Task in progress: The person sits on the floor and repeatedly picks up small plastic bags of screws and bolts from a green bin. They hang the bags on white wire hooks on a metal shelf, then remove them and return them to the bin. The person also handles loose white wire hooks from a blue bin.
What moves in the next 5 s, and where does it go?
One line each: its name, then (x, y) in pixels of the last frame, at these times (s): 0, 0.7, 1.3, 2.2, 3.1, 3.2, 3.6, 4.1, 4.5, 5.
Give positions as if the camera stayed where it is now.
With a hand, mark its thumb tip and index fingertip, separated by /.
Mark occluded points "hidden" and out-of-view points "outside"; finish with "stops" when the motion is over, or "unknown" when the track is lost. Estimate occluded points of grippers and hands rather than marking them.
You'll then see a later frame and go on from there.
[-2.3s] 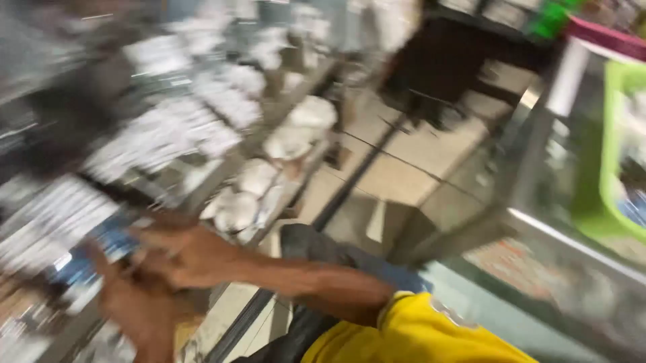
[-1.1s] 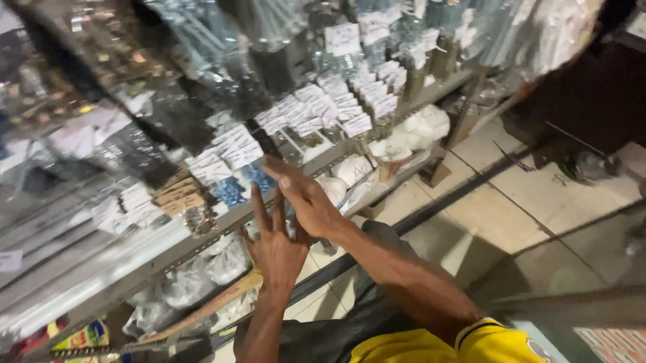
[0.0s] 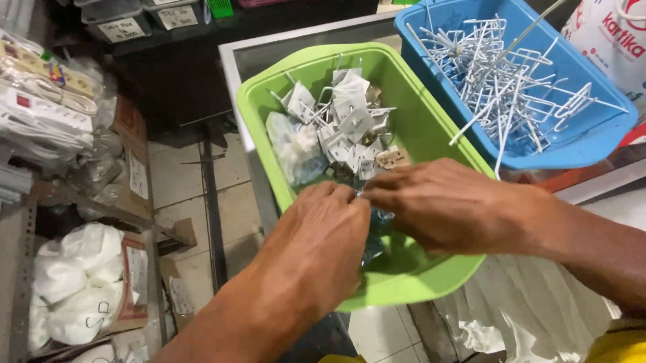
small bag of blue screws with white label: (329, 256) (326, 194) (355, 182) outside outside outside outside hidden hidden hidden
small bag of blue screws with white label: (376, 234) (379, 233) (385, 225) outside outside outside outside hidden hidden hidden
left hand: (344, 267)/(361, 224) (330, 251)/(349, 240) (356, 192)/(362, 200) outside outside outside outside unknown
right hand: (390, 235)/(354, 203) (402, 232)/(380, 215) (397, 245)/(388, 223) outside outside outside outside unknown

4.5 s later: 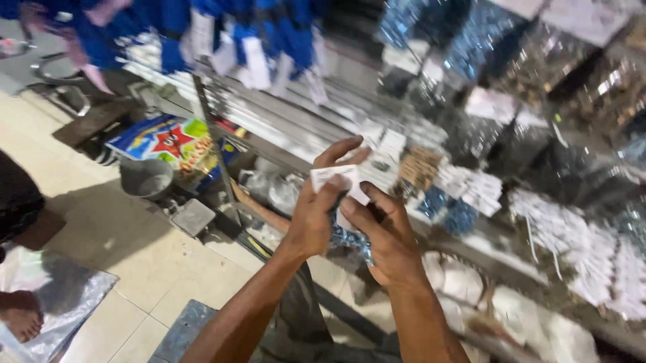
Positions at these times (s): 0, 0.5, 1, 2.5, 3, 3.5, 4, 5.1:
small bag of blue screws with white label: (334, 197) (332, 217) (343, 220) (385, 267) (410, 245) (444, 240) (453, 232) (427, 234)
small bag of blue screws with white label: (352, 224) (369, 218) (376, 227) (412, 268) (446, 248) (474, 220) (479, 209) (473, 217)
left hand: (339, 176)/(364, 143) (323, 205)/(320, 199) (361, 218)/(360, 208) (397, 257)/(400, 245) (434, 243)/(428, 240) (473, 247)/(467, 236) (476, 230)/(482, 212) (430, 233)/(429, 234)
right hand: (344, 198)/(342, 193) (376, 195)/(367, 204) (384, 210)/(385, 209) (426, 242)/(428, 232) (457, 242)/(456, 243) (482, 222)/(479, 221) (486, 211)/(484, 213) (447, 235)/(445, 237)

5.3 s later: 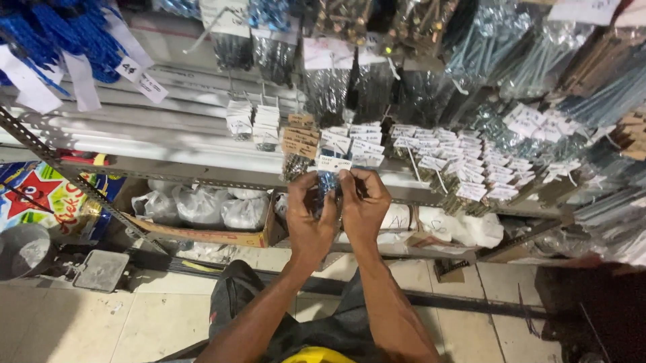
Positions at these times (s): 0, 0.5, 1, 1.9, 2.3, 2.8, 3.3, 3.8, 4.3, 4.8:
small bag of blue screws with white label: (329, 174) (327, 165) (324, 156) (329, 165) stops
left hand: (327, 192)/(317, 173) (323, 180)/(326, 156) (326, 190)/(329, 159) (337, 210)/(333, 178) (363, 180)/(360, 154) (338, 197)/(340, 181) (309, 184)/(312, 156) (304, 202)/(301, 171) (388, 306)/(408, 286) outside
right hand: (346, 172)/(344, 174) (341, 160)/(341, 160) (339, 153)/(337, 154) (372, 189)/(369, 172) (404, 173)/(380, 155) (383, 190)/(380, 166) (331, 163)/(328, 143) (342, 182)/(339, 159) (423, 297)/(442, 275) outside

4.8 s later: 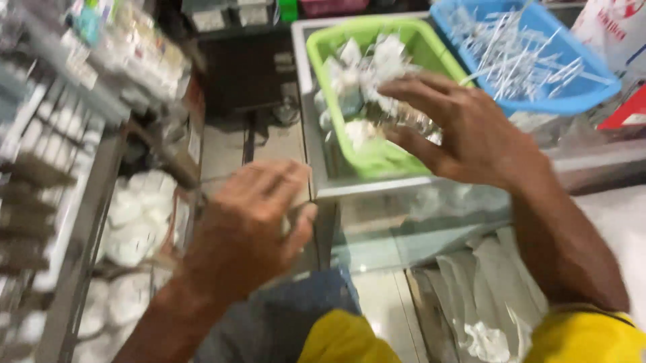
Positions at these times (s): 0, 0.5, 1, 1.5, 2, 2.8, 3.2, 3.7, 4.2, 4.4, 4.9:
small bag of brass screws with brown label: hidden (409, 104) (401, 110) (417, 85) (262, 223) outside outside outside outside outside outside
left hand: (309, 209)/(307, 169) (388, 143)/(383, 149) (364, 141)/(388, 135) (423, 57)/(428, 87) (244, 223)/(263, 201) outside outside outside outside outside outside
right hand: (389, 138)/(379, 94) (408, 132)/(413, 111) (411, 133)/(394, 108) (426, 124)/(434, 64) (453, 262)/(472, 261) outside outside outside outside outside outside

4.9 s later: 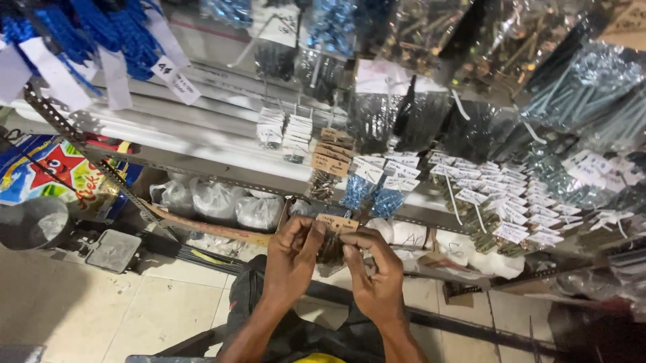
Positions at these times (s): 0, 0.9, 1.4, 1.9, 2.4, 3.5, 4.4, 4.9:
small bag of brass screws with brown label: (332, 238) (324, 177) (327, 179) (329, 170) (325, 182) stops
left hand: (321, 225)/(320, 242) (315, 207)/(320, 184) (334, 204)/(332, 180) (344, 214)/(340, 179) (323, 226)/(308, 196) (301, 209)/(302, 206) (297, 265)/(302, 263) (298, 213)/(296, 197)
right hand: (350, 249)/(342, 239) (330, 194)/(326, 171) (333, 207)/(330, 179) (337, 197)/(338, 169) (344, 233)/(350, 209) (323, 238)/(333, 215) (361, 255)/(353, 246) (340, 230)/(358, 191)

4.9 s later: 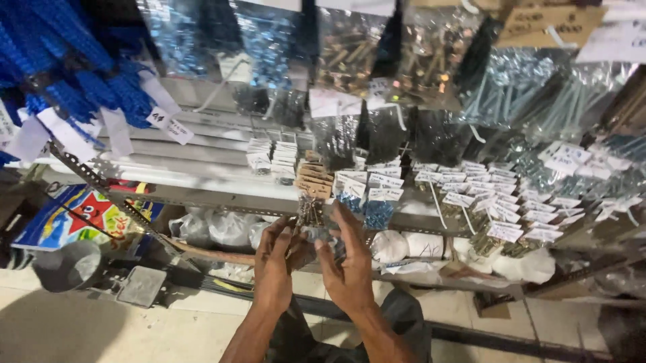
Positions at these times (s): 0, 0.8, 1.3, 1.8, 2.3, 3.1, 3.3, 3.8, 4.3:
small bag of brass screws with brown label: (312, 200) (306, 204) (287, 230) (291, 229) (287, 257) outside outside hidden outside
small bag of brass screws with brown label: hidden hidden (299, 199) (296, 200) (315, 245) outside outside hidden hidden
left hand: (286, 232)/(286, 217) (299, 221)/(294, 215) (278, 238)/(279, 219) (290, 221)/(284, 227) (279, 252)/(283, 255) outside outside unknown
right hand: (320, 243)/(335, 204) (297, 226)/(315, 202) (298, 229)/(325, 199) (307, 212)/(321, 194) (331, 242)/(332, 247) outside outside unknown

